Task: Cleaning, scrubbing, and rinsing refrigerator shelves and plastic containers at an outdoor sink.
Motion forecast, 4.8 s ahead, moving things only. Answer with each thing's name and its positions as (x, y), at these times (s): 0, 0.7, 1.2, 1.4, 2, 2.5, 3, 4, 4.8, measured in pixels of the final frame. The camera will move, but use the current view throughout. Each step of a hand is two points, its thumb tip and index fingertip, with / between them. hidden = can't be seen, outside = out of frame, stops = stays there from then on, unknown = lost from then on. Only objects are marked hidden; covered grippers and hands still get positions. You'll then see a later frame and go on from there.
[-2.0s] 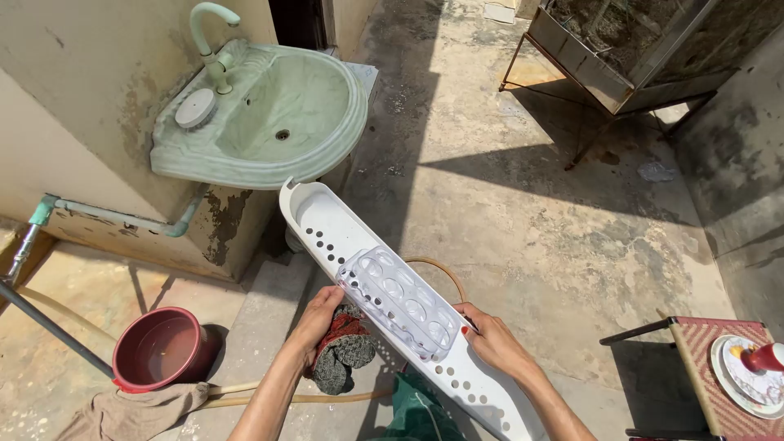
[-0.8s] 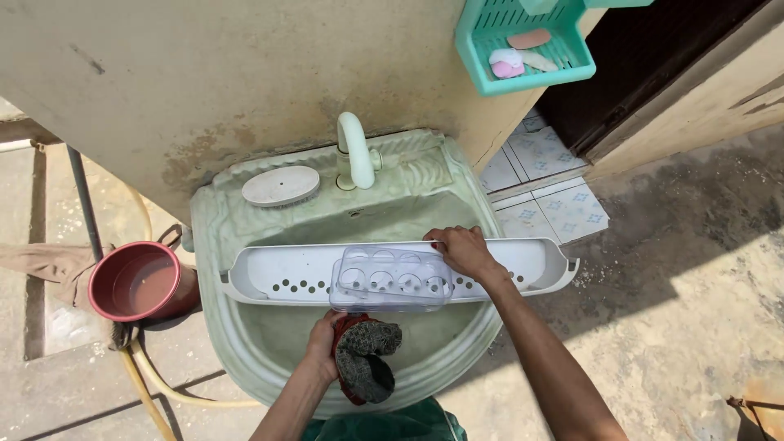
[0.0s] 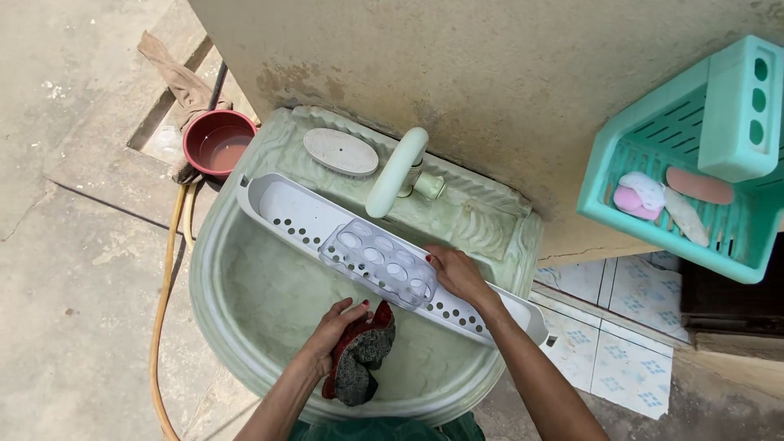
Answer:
long white perforated fridge shelf: (392, 263) (435, 293) stops
clear plastic egg tray: (380, 261) (401, 283) stops
clear plastic egg tray: (375, 267) (411, 296) stops
red and black scrubbing cloth: (360, 355) (369, 316) (374, 257) (380, 262) (376, 276) (340, 207) (308, 204) (363, 247) (367, 250)
left hand: (367, 311)/(354, 301) (368, 278)/(374, 265) (364, 247)/(369, 209) (378, 252)/(378, 221) (384, 241)/(376, 240) (300, 138)/(315, 146) (229, 141)/(213, 144) (354, 207)/(372, 227) (353, 208)/(370, 225)
right hand: (430, 259)/(425, 250) (437, 200)/(448, 197) (420, 195)/(433, 172) (412, 197)/(431, 168) (361, 236)/(351, 236) (368, 254)/(381, 236) (398, 232)/(389, 212) (363, 228)/(368, 240) (394, 223)/(383, 233)

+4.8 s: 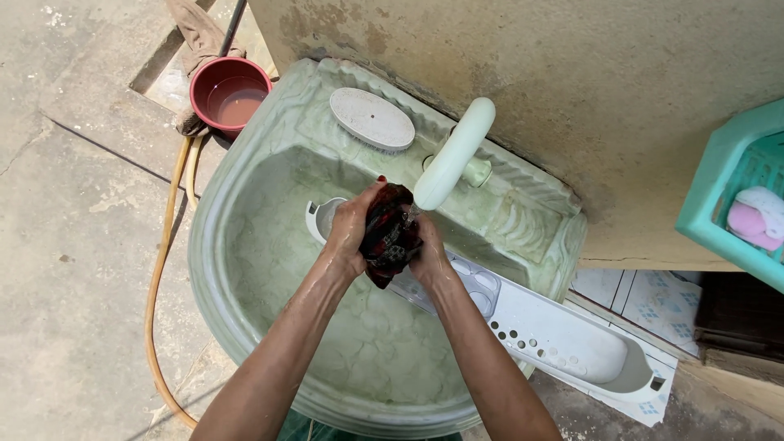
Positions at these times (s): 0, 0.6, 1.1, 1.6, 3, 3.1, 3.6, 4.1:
red and black scrubbing cloth: (390, 233) (395, 214) (387, 216) (395, 214) (365, 228) (349, 228) (282, 234) (283, 110)
left hand: (381, 186)/(398, 206) (364, 181)/(369, 198) (381, 257)/(337, 212) (403, 234)/(391, 181) (392, 266)/(386, 269) (382, 267)/(370, 271) (327, 256)/(312, 257) (308, 129)/(261, 106)
right hand: (421, 206)/(407, 215) (426, 255)/(429, 209) (417, 209)/(416, 185) (407, 264)/(436, 185) (355, 228)/(363, 218) (346, 228)/(340, 219) (292, 246)/(286, 235) (321, 105)/(348, 104)

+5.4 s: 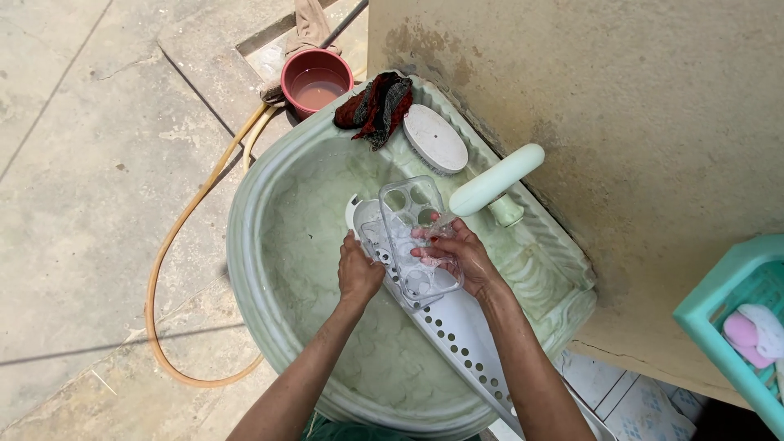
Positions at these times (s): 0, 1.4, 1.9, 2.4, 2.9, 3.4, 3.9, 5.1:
long white perforated fridge shelf: (447, 328) (487, 343) (487, 343) (478, 334) (454, 339) (428, 375) (460, 342) (336, 186)
clear plastic egg tray: (420, 235) (557, 295) stops
clear plastic egg tray: (394, 260) (435, 259) (407, 232) (543, 288) (562, 292) stops
left hand: (380, 261)/(348, 230) (427, 258)/(439, 247) (364, 209)/(400, 212) (425, 254)/(412, 234) (371, 269)/(368, 269) (388, 251)/(393, 255) (377, 256)/(383, 248) (237, 134)/(255, 132)
right hand: (434, 240)/(428, 217) (467, 278)/(478, 249) (463, 255)/(452, 234) (567, 284)/(573, 276) (469, 262)/(466, 248) (387, 252)/(401, 225) (366, 244)/(390, 213) (367, 278)/(376, 232)

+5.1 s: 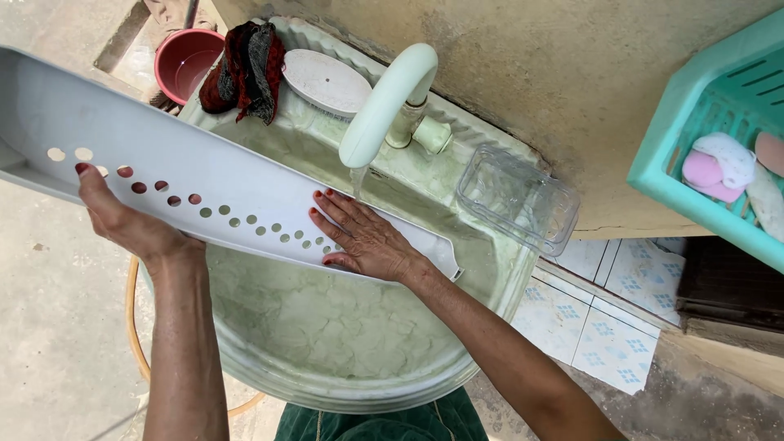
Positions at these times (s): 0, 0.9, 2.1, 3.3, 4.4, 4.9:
long white perforated fridge shelf: (214, 184) (189, 172) (185, 242) (270, 152) (353, 246) (409, 277)
left hand: (83, 165)/(115, 153) (368, 234)/(362, 220) (348, 227)/(341, 213) (384, 242)/(386, 243) (379, 267)/(380, 243) (416, 310)/(413, 278)
right hand: (328, 256)/(315, 206) (383, 206)/(380, 194) (393, 263)/(354, 217) (394, 246)/(385, 200) (309, 196)/(286, 150) (294, 175)/(292, 116)

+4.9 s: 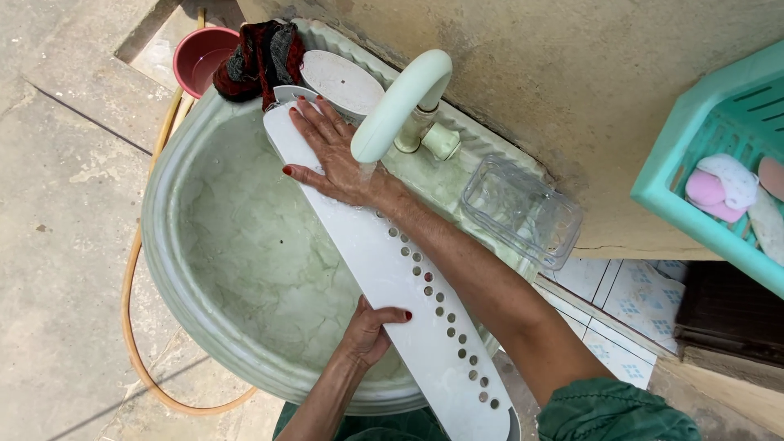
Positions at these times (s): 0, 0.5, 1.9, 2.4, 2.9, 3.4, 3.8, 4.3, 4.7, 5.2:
long white perforated fridge shelf: (398, 282) (282, 209) (273, 138) (283, 146) (283, 146) (283, 146) (283, 146) (283, 146) (283, 146) (293, 148)
clear plastic egg tray: (521, 213) (521, 213) (521, 213) (521, 213) (521, 213) (515, 214) (513, 217) (431, 238) (315, 251) (249, 270)
clear plastic egg tray: (524, 208) (524, 208) (524, 208) (524, 208) (524, 208) (519, 209) (515, 213) (425, 228) (325, 251) (271, 272)
red and black scrubbing cloth: (260, 61) (260, 61) (260, 61) (260, 61) (284, 42) outside (356, 238) (412, 314) (319, 332) (241, 371)
left hand: (404, 319)/(403, 287) (321, 245)/(317, 223) (375, 217)/(388, 205) (309, 143)/(313, 131) (290, 87)/(257, 9) (237, 15)/outside (311, 178)/(306, 145) (399, 233)/(416, 259) (311, 274)/(294, 289) (244, 301)/(219, 293)
right hand: (292, 175)/(295, 118) (385, 264)/(386, 219) (460, 118)/(424, 144) (446, 120)/(431, 135) (428, 216)/(461, 184) (483, 254)/(506, 224) (497, 251)/(505, 225) (434, 287)/(422, 253) (378, 251)/(361, 245) (336, 235)/(333, 217)

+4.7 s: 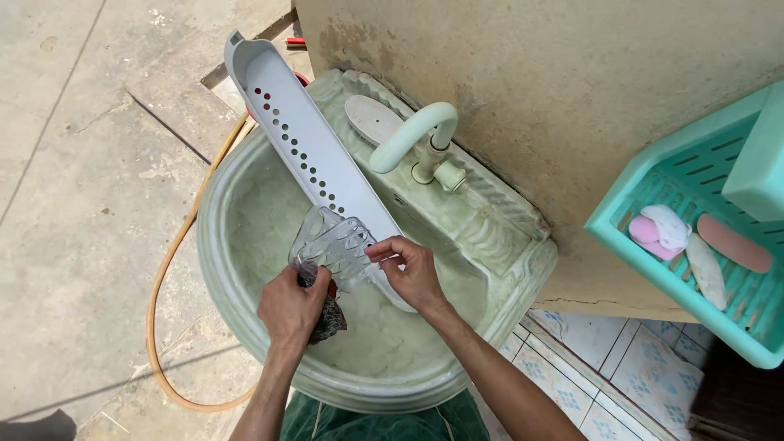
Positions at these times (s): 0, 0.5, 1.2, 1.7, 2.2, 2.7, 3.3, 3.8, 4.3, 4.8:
long white perforated fridge shelf: (321, 165) (330, 166) (312, 204) (195, 215) (38, 241) outside outside outside outside outside
clear plastic egg tray: (331, 249) (273, 248) (228, 275) (46, 357) outside outside outside outside outside outside
clear plastic egg tray: (339, 251) (289, 255) (262, 276) (95, 346) outside outside outside outside outside outside
red and black scrubbing cloth: (321, 309) (260, 313) (256, 334) (139, 393) outside outside outside outside outside outside
left hand: (324, 270)/(307, 283) (266, 277)/(248, 265) (248, 294)/(230, 286) (122, 355)/(92, 357) outside outside outside outside outside outside
right hand: (384, 260)/(370, 251) (352, 247)/(352, 231) (378, 227)/(373, 238) (284, 225)/(280, 240) (91, 240)/(128, 251) outside outside outside outside outside

